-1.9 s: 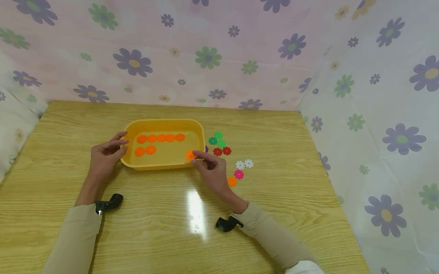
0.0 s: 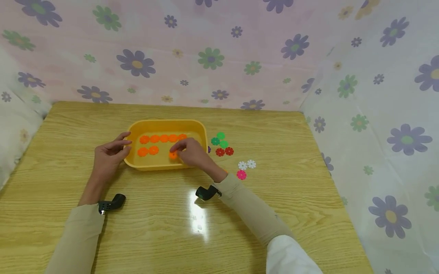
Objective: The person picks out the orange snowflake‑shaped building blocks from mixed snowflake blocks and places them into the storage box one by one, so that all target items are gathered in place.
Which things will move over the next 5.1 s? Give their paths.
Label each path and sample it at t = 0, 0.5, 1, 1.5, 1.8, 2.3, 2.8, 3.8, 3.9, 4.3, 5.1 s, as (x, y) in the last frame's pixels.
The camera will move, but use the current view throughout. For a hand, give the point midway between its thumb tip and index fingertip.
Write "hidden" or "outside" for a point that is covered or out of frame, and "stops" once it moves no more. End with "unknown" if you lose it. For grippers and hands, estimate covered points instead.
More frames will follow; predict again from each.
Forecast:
orange snowflake block: (174, 155) (171, 159) (166, 154) (166, 150) stops
right hand: (177, 153) (176, 158) (171, 155) (170, 151) (168, 151) (167, 150) (167, 150) (167, 151) (168, 151) (167, 146) (223, 135)

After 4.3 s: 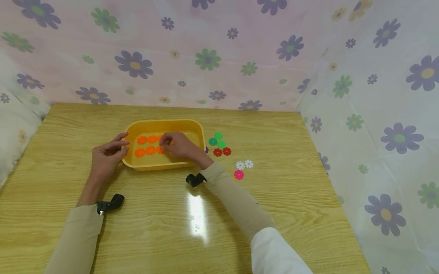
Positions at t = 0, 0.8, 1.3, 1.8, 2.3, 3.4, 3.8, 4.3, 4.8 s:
orange snowflake block: (223, 173) (223, 173) (223, 173) (218, 174) (218, 175) (206, 164) (194, 157) (177, 139) (176, 139)
right hand: (165, 146) (220, 135) (222, 169) (220, 173) (221, 176) (209, 166) (198, 158) (181, 142) (180, 139)

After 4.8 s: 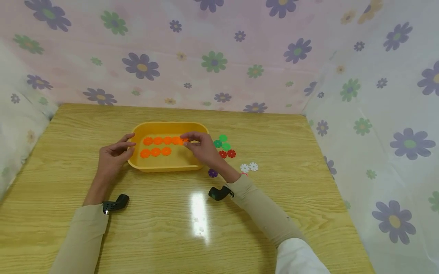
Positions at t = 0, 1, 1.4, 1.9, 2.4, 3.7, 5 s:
orange snowflake block: (182, 141) (178, 150) (177, 153) stops
right hand: (186, 141) (182, 149) (180, 150) (180, 150) (179, 151) (178, 152) (228, 166)

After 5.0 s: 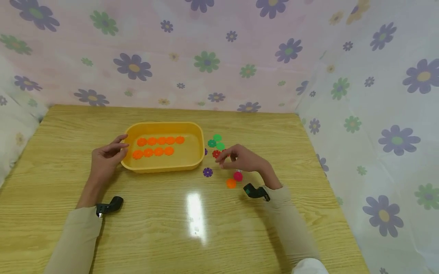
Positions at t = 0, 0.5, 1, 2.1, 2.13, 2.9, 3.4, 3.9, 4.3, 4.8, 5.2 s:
orange snowflake block: (231, 183) (232, 183) (231, 183) (227, 179) (226, 178) (205, 170) (192, 146) (179, 144) (178, 148) stops
right hand: (222, 165) (232, 185) (231, 186) (227, 183) (226, 183) (209, 170) (197, 149) (182, 141) (180, 146) stops

